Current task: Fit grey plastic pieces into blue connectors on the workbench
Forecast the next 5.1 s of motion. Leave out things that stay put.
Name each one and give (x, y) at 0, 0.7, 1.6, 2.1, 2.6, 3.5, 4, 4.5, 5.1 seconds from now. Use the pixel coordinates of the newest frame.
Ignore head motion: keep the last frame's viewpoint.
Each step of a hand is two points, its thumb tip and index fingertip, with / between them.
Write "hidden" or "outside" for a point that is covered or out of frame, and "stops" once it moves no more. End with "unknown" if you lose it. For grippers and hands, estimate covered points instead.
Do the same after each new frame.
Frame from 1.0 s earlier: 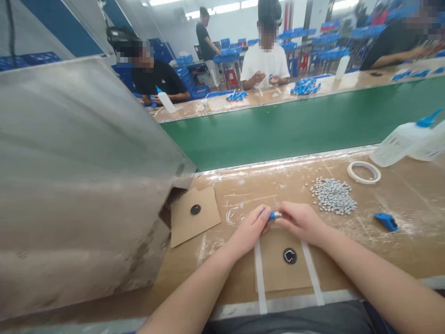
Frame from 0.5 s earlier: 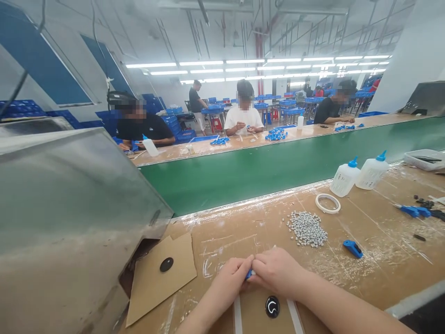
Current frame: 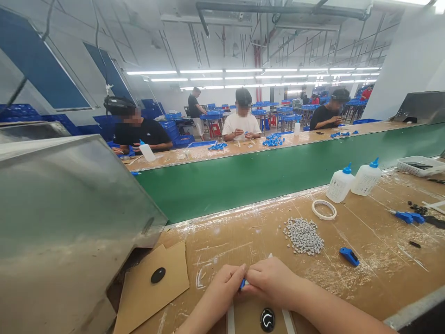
blue plastic connector: (243, 284) (242, 285) (243, 285) (198, 254) (204, 247) (232, 258) (233, 261) (228, 261) (240, 271)
small grey plastic piece: hidden hidden hidden (261, 254) (258, 255) (254, 258) (254, 260) (263, 256) (250, 279)
left hand: (249, 264)/(236, 288) (246, 264)/(233, 287) (246, 263)/(232, 288) (210, 237)/(206, 261) (198, 236)/(208, 246) (239, 263)/(239, 257) (239, 267)/(239, 258) (234, 260)/(239, 259) (239, 250)/(242, 266)
right hand: (243, 292)/(252, 290) (240, 293)/(252, 290) (241, 295)/(256, 289) (259, 259)/(270, 270) (256, 258)/(267, 271) (253, 264)/(252, 262) (255, 267)/(253, 267) (259, 267)/(260, 264) (247, 287)/(254, 290)

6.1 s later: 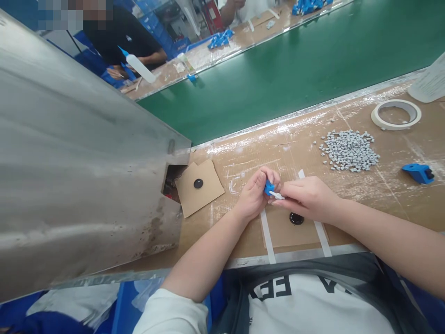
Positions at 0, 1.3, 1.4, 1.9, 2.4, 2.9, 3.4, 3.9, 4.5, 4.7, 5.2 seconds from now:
blue plastic connector: (269, 187) (260, 193) (261, 192) (262, 192) (262, 193) (260, 198) (263, 197) (265, 197) (265, 184) (267, 182) (271, 181)
small grey plastic piece: (277, 196) (284, 194) (286, 190) (285, 189) (287, 189) (286, 198) (281, 199) (280, 197) (277, 185) (278, 182) (279, 180)
left hand: (265, 172)/(271, 184) (264, 198)/(273, 189) (270, 204)/(273, 188) (276, 206)/(270, 191) (277, 205)/(271, 193) (275, 205)/(267, 196) (277, 207)/(271, 195) (275, 202)/(273, 194) (272, 189)/(271, 174) (265, 177)/(268, 182) (271, 175)/(271, 179)
right hand: (276, 202)/(285, 204) (286, 196)/(293, 213) (289, 189)/(299, 209) (288, 187)/(302, 204) (291, 188)/(301, 203) (288, 198)/(297, 213) (290, 202)/(304, 214) (287, 201)/(303, 211) (278, 186)/(293, 195) (277, 183)/(293, 193) (278, 178)/(292, 188)

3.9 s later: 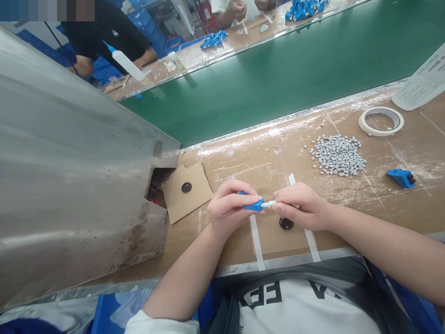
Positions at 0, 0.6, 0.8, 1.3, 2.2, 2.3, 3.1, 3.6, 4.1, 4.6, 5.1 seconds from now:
blue plastic connector: (253, 204) (254, 190) (257, 188) (261, 186) (266, 190) (268, 190) (264, 185) (272, 189) stops
small grey plastic piece: (268, 204) (267, 191) (267, 188) (269, 185) hidden hidden hidden hidden (279, 188) stops
left hand: (263, 209)/(261, 201) (260, 195)/(260, 180) (254, 182)/(258, 188) (260, 180)/(261, 184) (272, 195)/(263, 194) (272, 196)/(263, 193) (267, 191)/(267, 183) (273, 195)/(272, 188) (272, 193)/(269, 190) stops
right hand: (274, 209)/(291, 219) (267, 192)/(282, 201) (266, 189)/(283, 198) (267, 184)/(282, 194) (270, 191)/(286, 201) (270, 191)/(286, 200) (288, 213)/(302, 221) (289, 222)/(301, 226) (280, 188)/(294, 199) (278, 186)/(291, 196) (276, 187)/(287, 198)

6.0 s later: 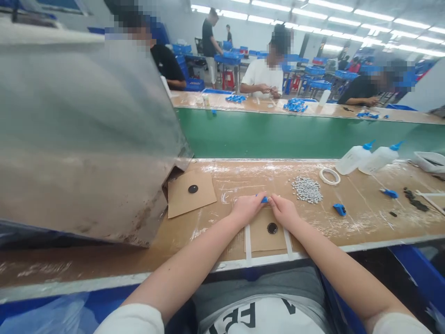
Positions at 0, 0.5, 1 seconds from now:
blue plastic connector: (265, 199) (252, 193) (259, 197)
left hand: (266, 203)/(261, 201) (257, 194)/(252, 197) (266, 203)/(257, 198)

